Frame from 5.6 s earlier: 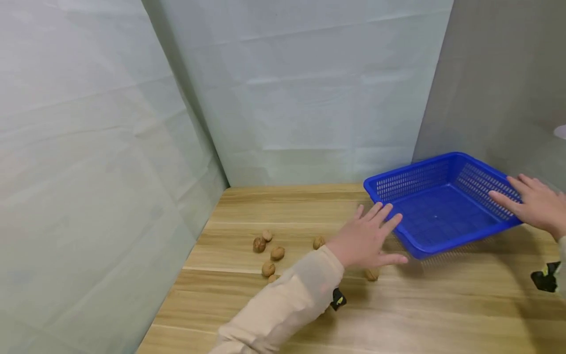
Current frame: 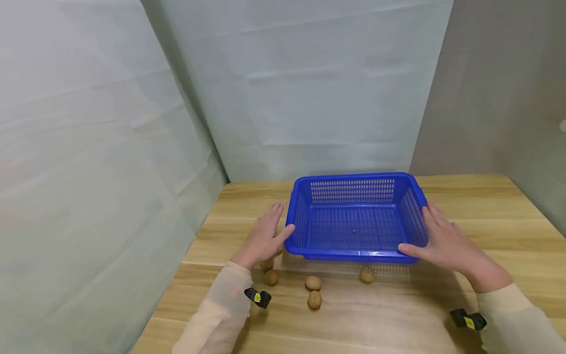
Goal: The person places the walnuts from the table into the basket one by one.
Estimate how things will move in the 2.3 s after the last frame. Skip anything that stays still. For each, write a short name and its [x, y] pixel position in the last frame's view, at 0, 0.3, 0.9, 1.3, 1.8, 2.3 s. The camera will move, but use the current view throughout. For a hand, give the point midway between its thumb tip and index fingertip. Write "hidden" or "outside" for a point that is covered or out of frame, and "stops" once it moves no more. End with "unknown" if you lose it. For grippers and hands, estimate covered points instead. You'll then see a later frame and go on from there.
dark brown walnut: [261, 236] [261, 236] [258, 237] [257, 238] [272, 212] [315, 179]
left hand: [278, 215] [251, 224] [251, 237] [252, 238] [266, 214] [309, 182]

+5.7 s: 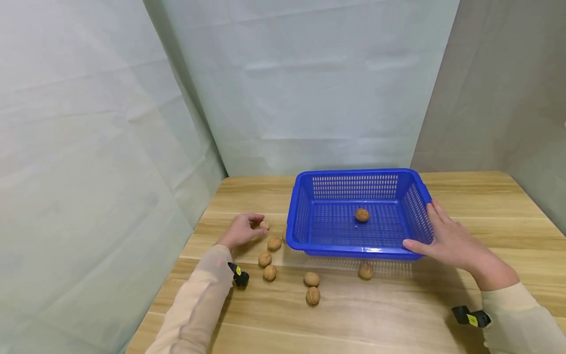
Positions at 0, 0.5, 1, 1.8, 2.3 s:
small pale walnut: [264, 226] [264, 226] [263, 220] [292, 200] [329, 185]
left hand: [256, 225] [257, 227] [257, 220] [285, 200] [323, 187]

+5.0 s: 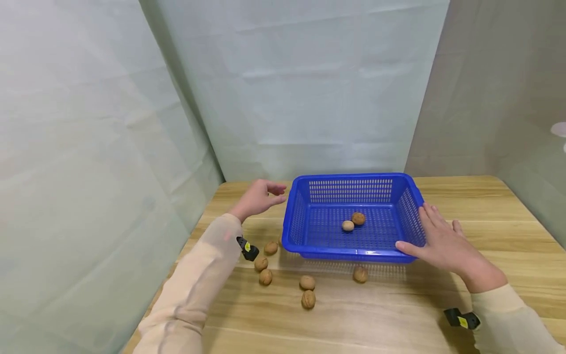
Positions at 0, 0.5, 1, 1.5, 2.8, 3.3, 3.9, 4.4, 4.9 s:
light brown walnut: [280, 242] [280, 242] [279, 239] [278, 235] [263, 231] [263, 219] [295, 206] [328, 208] [333, 215]
left hand: [277, 193] [275, 224] [278, 242] [272, 236] [256, 232] [257, 220] [290, 206] [323, 209] [329, 216]

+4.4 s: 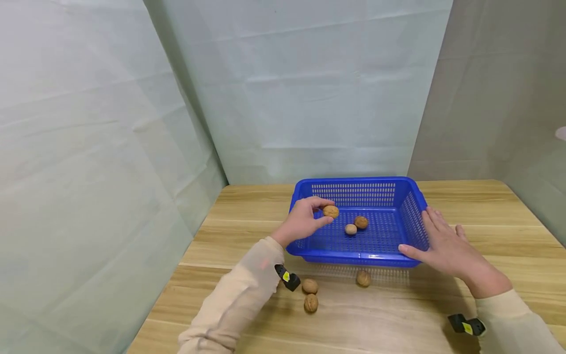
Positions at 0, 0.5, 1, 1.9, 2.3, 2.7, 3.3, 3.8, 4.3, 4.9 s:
light brown walnut: [331, 211] [336, 218] [345, 244] hidden hidden hidden hidden hidden hidden hidden
light brown walnut: [268, 252] [268, 252] [268, 252] [268, 252] [268, 252] [268, 252] [266, 253] [265, 249] [265, 248] [262, 233]
left hand: [325, 212] [332, 219] [329, 220] [287, 211] [259, 224] [249, 238] [257, 248] [258, 249] [258, 249] [256, 234]

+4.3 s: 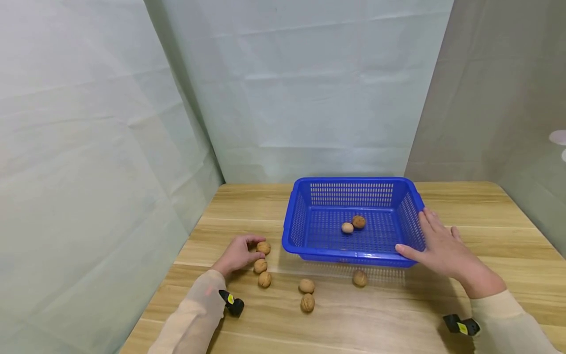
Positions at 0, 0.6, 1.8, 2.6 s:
light brown walnut: [263, 248] [260, 232] [314, 191] [336, 185]
left hand: [255, 249] [253, 233] [308, 192] [330, 187]

